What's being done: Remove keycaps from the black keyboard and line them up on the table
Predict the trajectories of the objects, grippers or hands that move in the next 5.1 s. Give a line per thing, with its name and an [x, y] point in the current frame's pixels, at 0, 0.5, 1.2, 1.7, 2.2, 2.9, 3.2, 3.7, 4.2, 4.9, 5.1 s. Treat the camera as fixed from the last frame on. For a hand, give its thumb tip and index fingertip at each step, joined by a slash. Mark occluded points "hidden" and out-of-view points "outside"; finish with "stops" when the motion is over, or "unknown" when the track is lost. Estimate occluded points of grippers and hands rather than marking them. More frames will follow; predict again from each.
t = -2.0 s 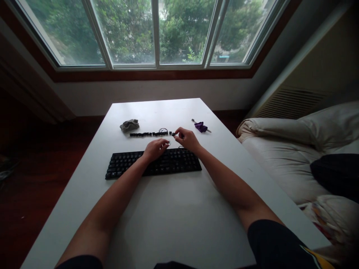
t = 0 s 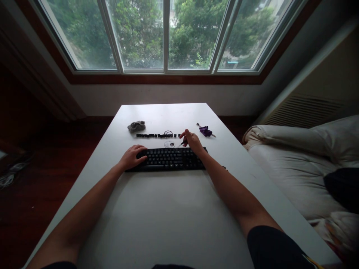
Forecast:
black keyboard: [172, 159] [182, 158] [186, 159] [191, 159] stops
wire keycap puller: [184, 141] [164, 136] [161, 141] [161, 140] [158, 139] [155, 144] [153, 147] [154, 146] [156, 143] stops
left hand: [146, 156]/[148, 150] [147, 151]/[152, 146] [148, 155]/[151, 150] [153, 156]/[155, 152] [153, 156]/[152, 151] [152, 156]/[152, 152] [153, 155]/[152, 152] [153, 153]/[154, 151] [153, 151]/[153, 149] [153, 152]/[156, 150] [154, 152]/[156, 150]
right hand: [186, 130]/[181, 138] [162, 134]/[160, 137] [154, 141]/[155, 140] [161, 132]/[158, 138] [157, 139]/[155, 139] [152, 146]/[152, 147] [151, 150]/[150, 151] [153, 145]/[153, 147] [155, 143]/[154, 144] [157, 141]/[158, 143] [157, 142]/[157, 143]

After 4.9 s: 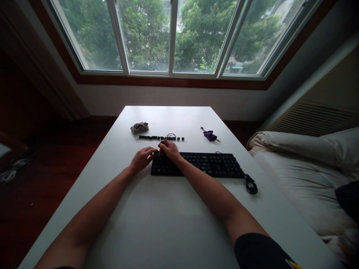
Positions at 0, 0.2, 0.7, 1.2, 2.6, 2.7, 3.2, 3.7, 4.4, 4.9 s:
black keycap: [159, 153] [159, 153] [156, 153] [138, 144] [138, 141] stops
left hand: [156, 155]/[159, 153] [156, 155]/[159, 153] [155, 153]/[157, 151] [139, 146]/[140, 144] [137, 142]/[140, 140] [137, 143]/[140, 140] [138, 142]/[140, 140] [138, 142]/[140, 139] [137, 142]/[139, 140] [135, 142]/[138, 140]

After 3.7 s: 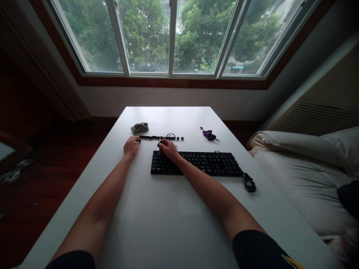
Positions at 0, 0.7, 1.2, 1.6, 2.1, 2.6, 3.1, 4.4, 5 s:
wire keycap puller: [160, 144] [161, 144] [161, 143] [161, 143] [161, 142] [157, 151] [161, 148] [162, 145] [163, 144]
left hand: [138, 142]/[140, 139] [137, 142]/[140, 140] [135, 142]/[138, 140] [133, 143]/[135, 140] [133, 143]/[134, 139] [147, 144]/[149, 144] [157, 156]/[157, 154] [157, 152]/[158, 150] [157, 152]/[159, 148]
right hand: [159, 144]/[160, 146] [160, 143]/[160, 145] [161, 140]/[160, 145] [160, 143]/[160, 147] [160, 143]/[160, 147] [155, 153]/[156, 153] [158, 148]/[159, 150] [161, 142]/[161, 145] [161, 141]/[163, 144]

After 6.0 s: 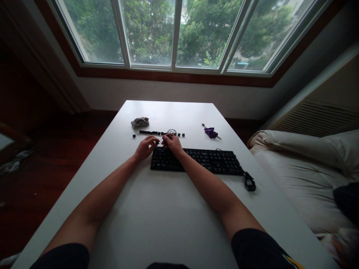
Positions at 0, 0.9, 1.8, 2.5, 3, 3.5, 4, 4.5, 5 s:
wire keycap puller: [164, 140] [163, 140] [163, 140] [165, 138] [165, 138] [165, 138] [165, 138] [165, 138] [170, 135]
black keycap: [157, 143] [156, 142] [155, 142] [138, 136] stops
left hand: [157, 144]/[160, 142] [157, 144]/[160, 140] [157, 143]/[158, 141] [141, 136]/[141, 136] [139, 138]/[139, 135] [138, 137]/[140, 136] [139, 138]/[141, 135] [140, 138]/[141, 135] [155, 147]/[157, 144]

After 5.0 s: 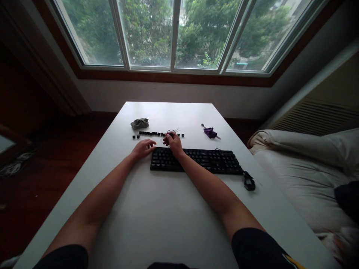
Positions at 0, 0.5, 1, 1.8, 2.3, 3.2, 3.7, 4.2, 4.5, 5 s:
black keyboard: [195, 161] [195, 161] [194, 161] [184, 160] stops
wire keycap puller: [169, 136] [164, 135] [168, 134] [163, 140] [156, 142] [156, 144] [159, 143] [159, 144] [155, 146] [156, 145]
right hand: [167, 134]/[167, 136] [161, 135]/[161, 137] [165, 134]/[166, 134] [160, 140]/[161, 140] [157, 144]/[154, 143] [154, 144]/[154, 147] [158, 143]/[158, 145] [161, 141]/[160, 144] [154, 147]/[153, 147] [154, 146]/[154, 148]

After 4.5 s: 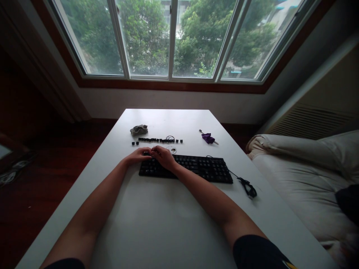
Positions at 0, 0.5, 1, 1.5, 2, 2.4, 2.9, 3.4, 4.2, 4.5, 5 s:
black keycap: hidden hidden hidden hidden hidden hidden [153, 153] [151, 152] [150, 149] [148, 146] [144, 144]
left hand: [151, 158]/[153, 155] [151, 158]/[153, 155] [152, 158]/[153, 155] [152, 158]/[152, 156] [152, 158]/[153, 156] [152, 158]/[153, 156] [151, 154]/[153, 153] [151, 152]/[153, 152] [151, 150]/[153, 147] [148, 147]/[151, 144] [146, 146]/[148, 143]
right hand: [153, 153]/[152, 153] [153, 152]/[153, 154] [154, 151]/[154, 153] [155, 151]/[153, 152] [157, 149]/[156, 152] [160, 147]/[159, 150] stops

